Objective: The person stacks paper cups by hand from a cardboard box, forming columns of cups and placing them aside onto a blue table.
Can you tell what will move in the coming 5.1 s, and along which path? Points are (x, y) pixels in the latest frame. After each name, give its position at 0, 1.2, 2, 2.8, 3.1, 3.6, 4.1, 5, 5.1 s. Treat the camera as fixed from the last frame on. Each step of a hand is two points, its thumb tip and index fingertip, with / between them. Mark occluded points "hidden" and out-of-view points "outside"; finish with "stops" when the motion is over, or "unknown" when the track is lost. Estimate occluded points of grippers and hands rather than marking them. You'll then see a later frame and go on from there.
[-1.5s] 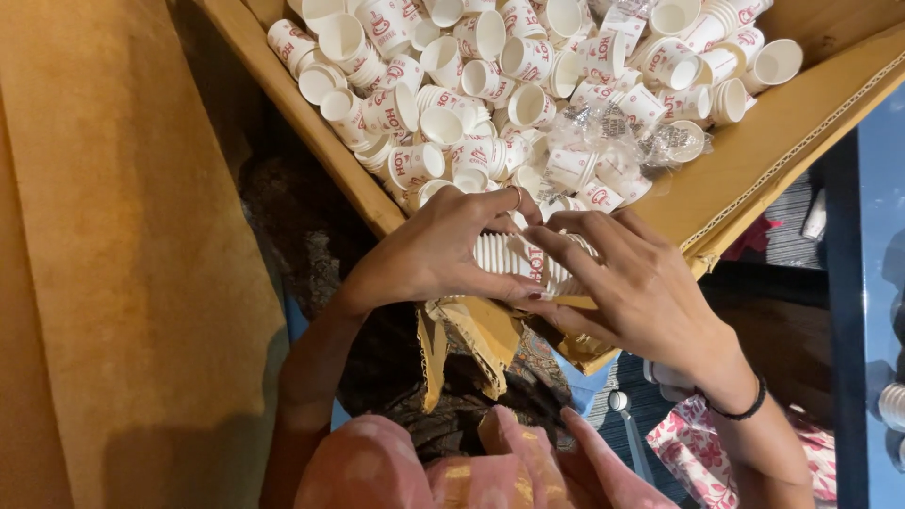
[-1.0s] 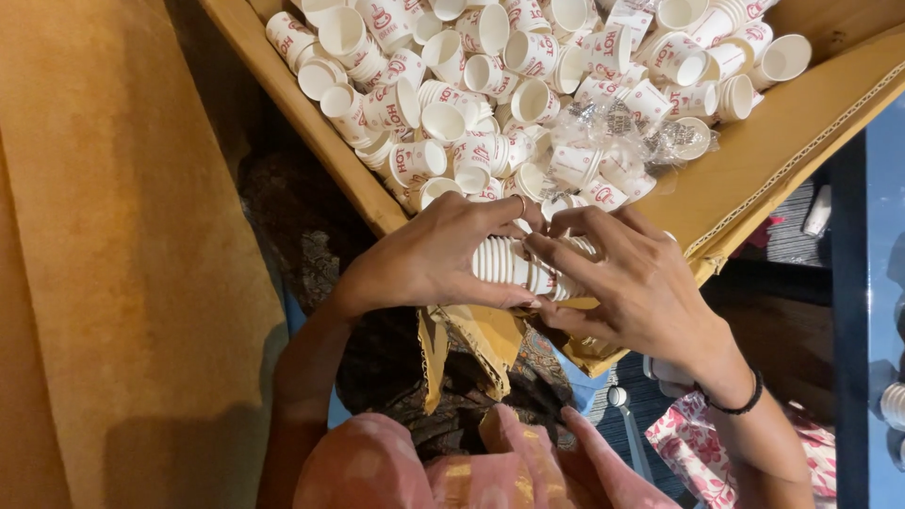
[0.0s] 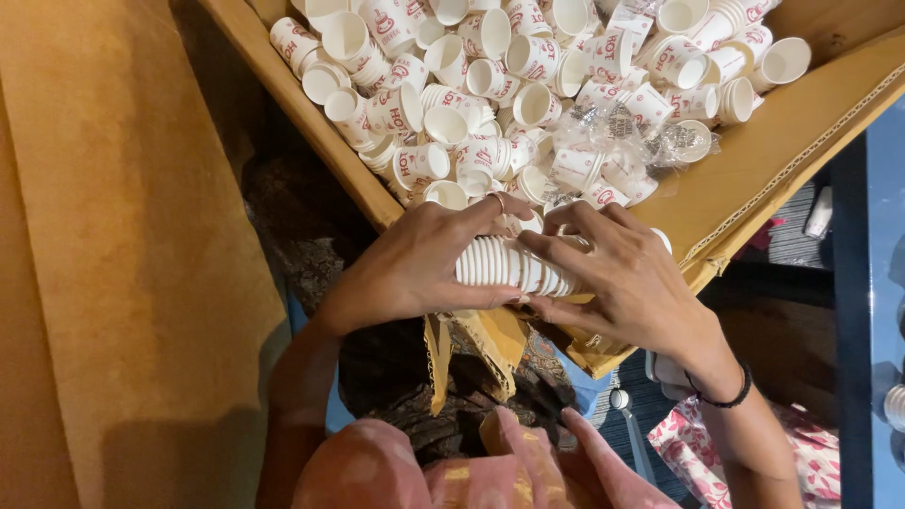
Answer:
tall stack of paper cups: (546, 264) (545, 265) (541, 265) (543, 270) (545, 271) (721, 142) (838, 130) (811, 132) (786, 128)
left hand: (519, 295)/(525, 206) (511, 296)/(525, 196) (508, 301)/(521, 200) (506, 319)/(525, 194) (506, 320)/(528, 198) (502, 166)/(484, 88) (598, 143)/(622, 88) (573, 124)/(572, 42) (546, 127)/(560, 56)
right hand: (530, 307)/(520, 237) (532, 314)/(509, 239) (534, 325)/(510, 242) (539, 335)/(504, 245) (532, 331)/(499, 244) (709, 162)/(752, 51) outside (873, 102)/(897, 43) (814, 109)/(878, 48)

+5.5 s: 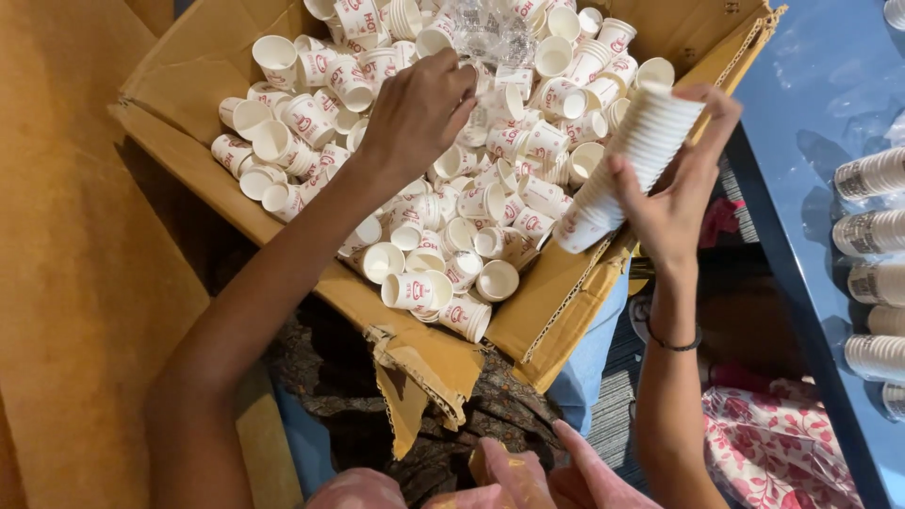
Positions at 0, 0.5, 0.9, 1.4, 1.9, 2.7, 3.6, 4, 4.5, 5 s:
tall stack of paper cups: (629, 167) (651, 120) (708, 73) (653, 88) (617, 82) (592, 76) (565, 70) (572, 112) (556, 125) (550, 236)
clear printed plastic sleeve: hidden (530, 185) (546, 184) (483, 178) (487, 200) (478, 221) (543, 229) (540, 251) (522, 241) (549, 237)
left hand: (461, 105)/(458, 98) (516, 159)/(514, 156) (540, 123)/(541, 113) (534, 94)/(521, 92) (555, 177)/(545, 51) (555, 119)/(559, 73) (548, 118)/outside (516, 175)/(544, 48) (513, 158)/(506, 128) (508, 107)/(500, 92)
right hand: (620, 149)/(709, 94) (646, 88)/(696, 64) (673, 60)/(798, 41) (611, 84)/(719, 53) (605, 61)/(669, 42) (609, 83)/(667, 9) (577, 117)/(587, 118) (577, 158)/(585, 161) (575, 152)/(584, 148) (580, 123)/(585, 123)

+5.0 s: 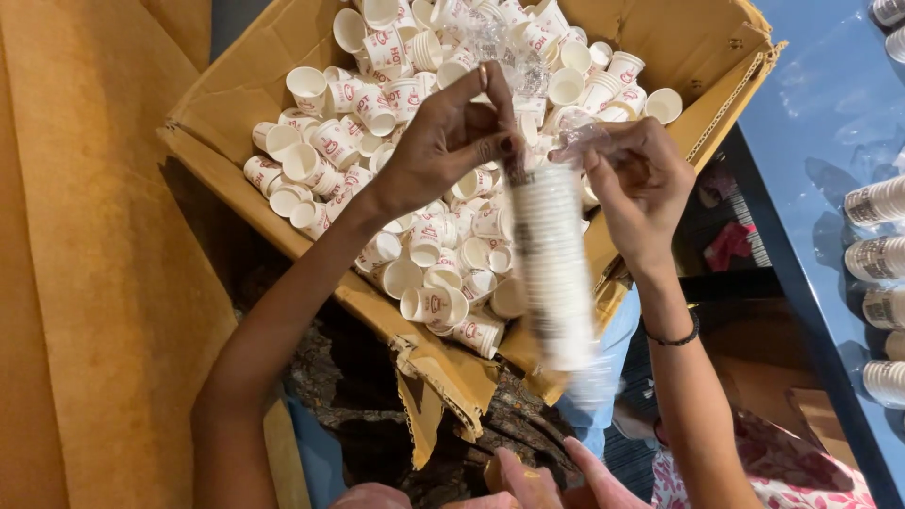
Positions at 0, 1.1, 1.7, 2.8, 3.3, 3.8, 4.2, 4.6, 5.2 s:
tall stack of paper cups: (554, 266) (549, 202) (563, 176) outside (853, 315) stops
clear printed plastic sleeve: (554, 266) (549, 199) (558, 180) outside (853, 315) stops
left hand: (517, 143)/(509, 130) (526, 164)/(523, 147) (493, 197)/(541, 145) (496, 310)/(480, 269) (477, 291)/(458, 270) (451, 273)/(436, 249) (433, 258)/(417, 230) (447, 259)/(412, 182) (427, 248)/(403, 214)
right hand: (586, 157)/(591, 157) (533, 236)/(551, 153) (552, 218)/(598, 134) (857, 327)/outside (574, 132)/(577, 118) (500, 175)/(504, 174) (512, 195)/(525, 187) (440, 227)/(426, 201) (512, 238)/(502, 192)

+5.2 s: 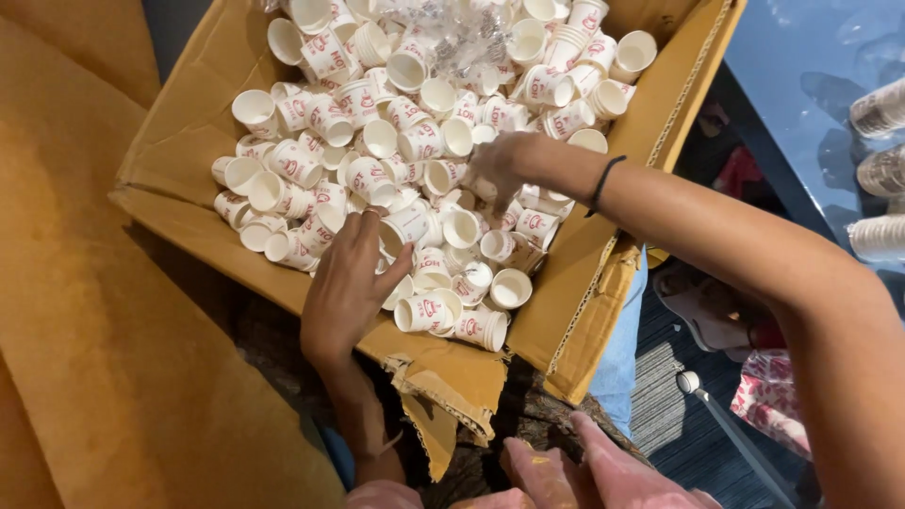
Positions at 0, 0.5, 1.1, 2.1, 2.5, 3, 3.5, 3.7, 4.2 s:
stack of white paper cups: (407, 230) (389, 198) (395, 230) (364, 205) (406, 246) (372, 238) (354, 249) (391, 341) (418, 362)
white paper cup with red print: (426, 312) (426, 312) (426, 312) (426, 312) (426, 312) (426, 332) (450, 324) (576, 286) (436, 357)
white paper cup with red print: (484, 184) (409, 173) hidden hidden hidden hidden hidden hidden hidden
few nested paper cups: hidden hidden hidden (414, 167) (427, 224) hidden hidden hidden hidden
left hand: (410, 245)/(380, 213) (393, 224)/(365, 170) (412, 249)/(383, 207) (380, 233)/(330, 179) (427, 273)/(382, 192) (396, 254)/(355, 206) (370, 280)/(340, 234) (383, 375)/(365, 305) (449, 396)/(393, 312)
right hand: (502, 214)/(485, 169) (413, 196)/(376, 166) (476, 218)/(451, 191) (423, 177)/(372, 142) (443, 259)/(412, 186) (446, 360)/(410, 331) (459, 358)/(455, 307) (593, 300)/(599, 258) (477, 376)/(448, 304)

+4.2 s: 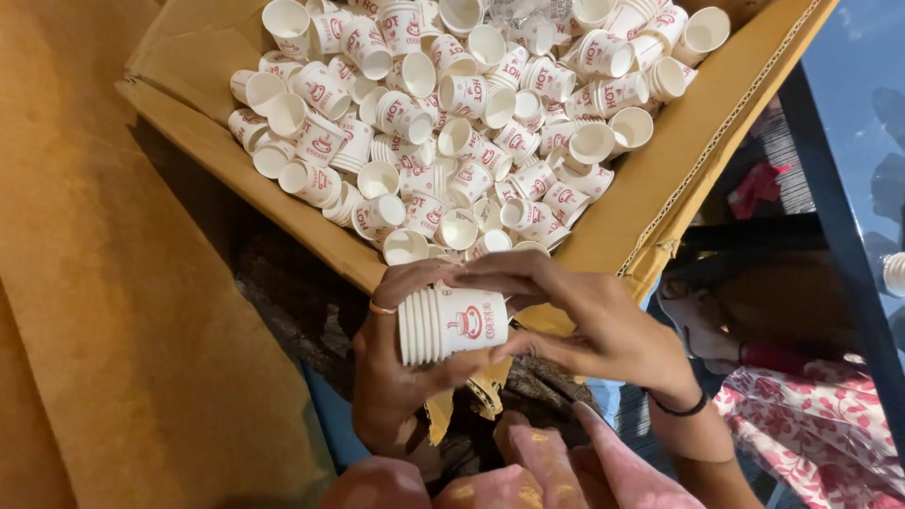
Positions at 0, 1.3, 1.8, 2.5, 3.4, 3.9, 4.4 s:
stack of white paper cups: (450, 322) (459, 289) (505, 292) (472, 281) (465, 278) (441, 287) (461, 283)
white paper cup with red print: hidden (495, 253) (531, 271) hidden hidden hidden hidden
white paper cup with red print: hidden hidden hidden (524, 234) (497, 245) hidden hidden
white paper cup with red print: hidden hidden hidden hidden hidden (526, 235) (492, 247)
left hand: (481, 363)/(433, 266) (505, 302)/(432, 251) (534, 306)/(485, 259) (503, 296)/(438, 245) (496, 287)/(438, 253) (484, 304)/(415, 256) (501, 291)/(433, 252)
right hand: (508, 347)/(487, 268) (521, 275)/(477, 211) (604, 55)/(616, 27) (559, 251)/(501, 213) (574, 199)/(551, 162) (528, 264)/(497, 202) (520, 251)/(491, 184)

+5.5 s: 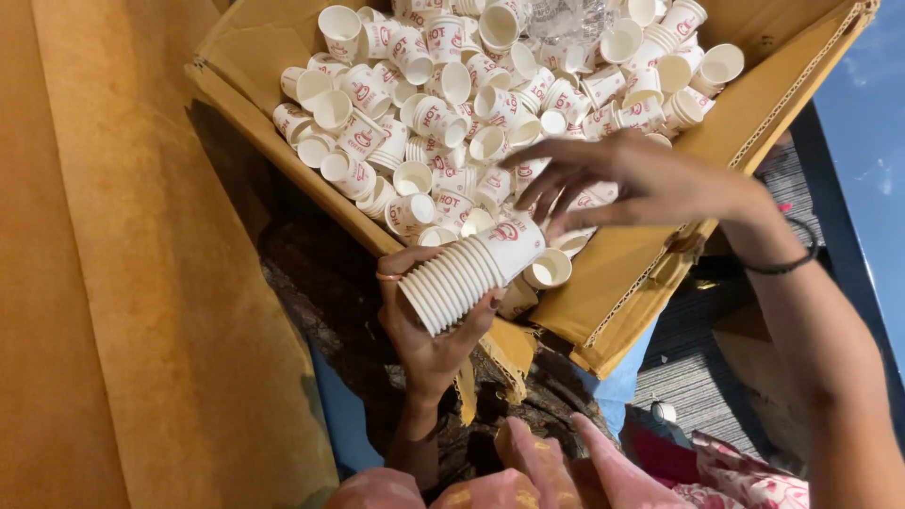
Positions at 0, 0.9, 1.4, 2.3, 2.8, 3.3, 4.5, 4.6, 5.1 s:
stack of white paper cups: (470, 273) (469, 262) (466, 262) (474, 225) (397, 234) (438, 239) (414, 244) (405, 240) (453, 273)
white paper cup with red print: hidden hidden hidden hidden hidden (529, 110) (459, 188) hidden hidden
white paper cup with red print: hidden hidden hidden hidden hidden hidden hidden (469, 134) (525, 197)
left hand: (492, 297)/(433, 255) (494, 282)/(437, 248) (487, 282)/(434, 249) (471, 268)/(442, 210) (406, 279)/(366, 232) (431, 289)/(390, 240) (406, 283)/(364, 242) (406, 274)/(366, 241) (450, 307)/(405, 267)
right hand: (554, 213)/(515, 157) (636, 149)/(622, 95) (649, 126)/(670, 58) (531, 224)/(542, 151) (467, 241)/(416, 227) (555, 85)/(511, 71) (467, 206)/(450, 178) (478, 174)/(457, 126) (540, 173)/(504, 139)

